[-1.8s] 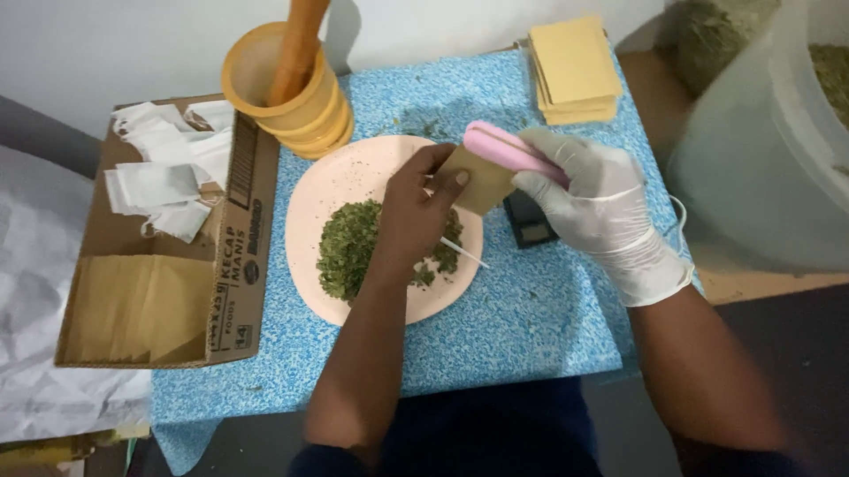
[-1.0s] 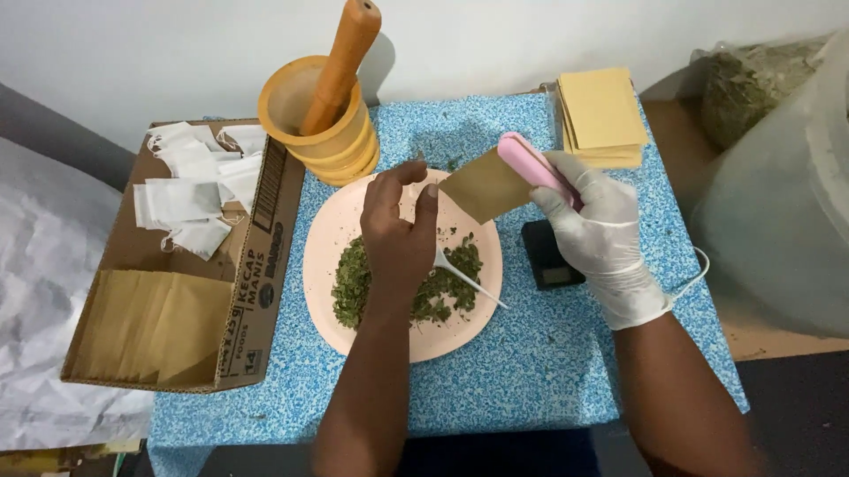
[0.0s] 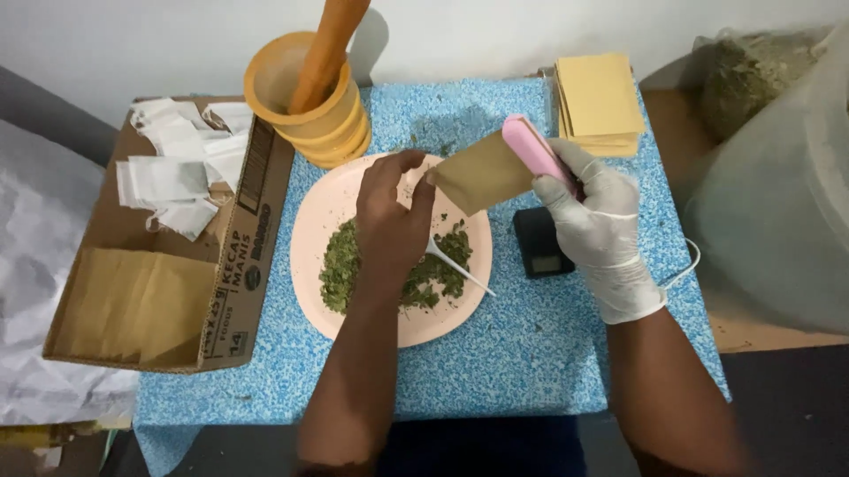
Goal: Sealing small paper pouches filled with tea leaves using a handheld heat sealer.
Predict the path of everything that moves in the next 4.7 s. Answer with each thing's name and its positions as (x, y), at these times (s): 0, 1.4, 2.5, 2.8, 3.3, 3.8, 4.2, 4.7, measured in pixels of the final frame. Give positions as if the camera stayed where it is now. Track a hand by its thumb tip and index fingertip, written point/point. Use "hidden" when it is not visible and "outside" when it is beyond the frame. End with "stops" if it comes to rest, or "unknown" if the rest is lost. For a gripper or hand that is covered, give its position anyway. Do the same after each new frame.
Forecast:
right hand: (536, 177)/(553, 148) (528, 177)/(537, 153) stops

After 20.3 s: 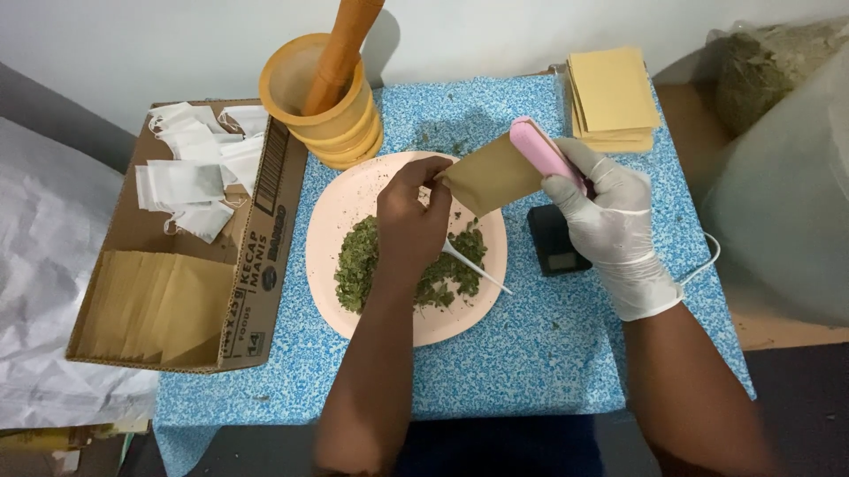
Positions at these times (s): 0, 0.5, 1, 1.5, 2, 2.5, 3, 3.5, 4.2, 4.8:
brown paper pouch: (491, 175) (491, 175) (491, 176) (490, 175) (489, 176) (490, 176) (489, 178) (485, 187) (481, 197) (481, 199)
pink handheld heat sealer: (547, 154) (547, 154) (547, 155) (546, 154) (545, 154) (546, 154) (544, 156) (534, 167) (519, 180) (517, 181)
left hand: (438, 178)/(449, 161) (440, 178)/(449, 159) (439, 179)/(450, 160) (439, 180)/(449, 161) (439, 177)/(449, 161) (440, 178)/(449, 162) (446, 181)/(455, 162) (457, 181)/(460, 163) (467, 182)/(462, 170) (465, 179)/(462, 170)
right hand: (543, 176)/(554, 148) (544, 175)/(553, 147) (547, 177)/(554, 149) (545, 175)/(556, 147) (544, 176)/(555, 147) (545, 175)/(556, 146) (543, 179)/(553, 151) (530, 189)/(544, 155) (513, 199)/(526, 162) (512, 199)/(528, 163)

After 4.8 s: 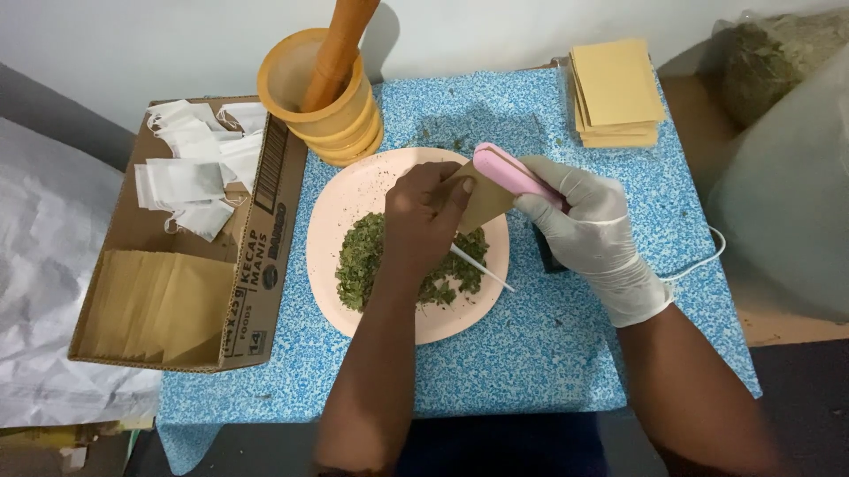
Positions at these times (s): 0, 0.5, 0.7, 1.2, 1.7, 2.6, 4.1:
brown paper pouch: (482, 196) (482, 197) (483, 196) (482, 196) (483, 197) (443, 165) (440, 167)
pink handheld heat sealer: (519, 178) (519, 178) (520, 177) (519, 178) (520, 179) (618, 166) (633, 238)
left hand: (465, 176)/(462, 166) (466, 175)/(463, 164) (465, 176)/(464, 166) (465, 175)/(464, 167) (467, 176)/(464, 167) (416, 161)/(423, 155) (407, 160)/(410, 147)
right hand: (514, 196)/(530, 159) (514, 197)/(530, 160) (517, 196)/(531, 161) (516, 196)/(530, 160) (515, 199)/(530, 161) (605, 177)/(629, 173) (465, 195)/(470, 161)

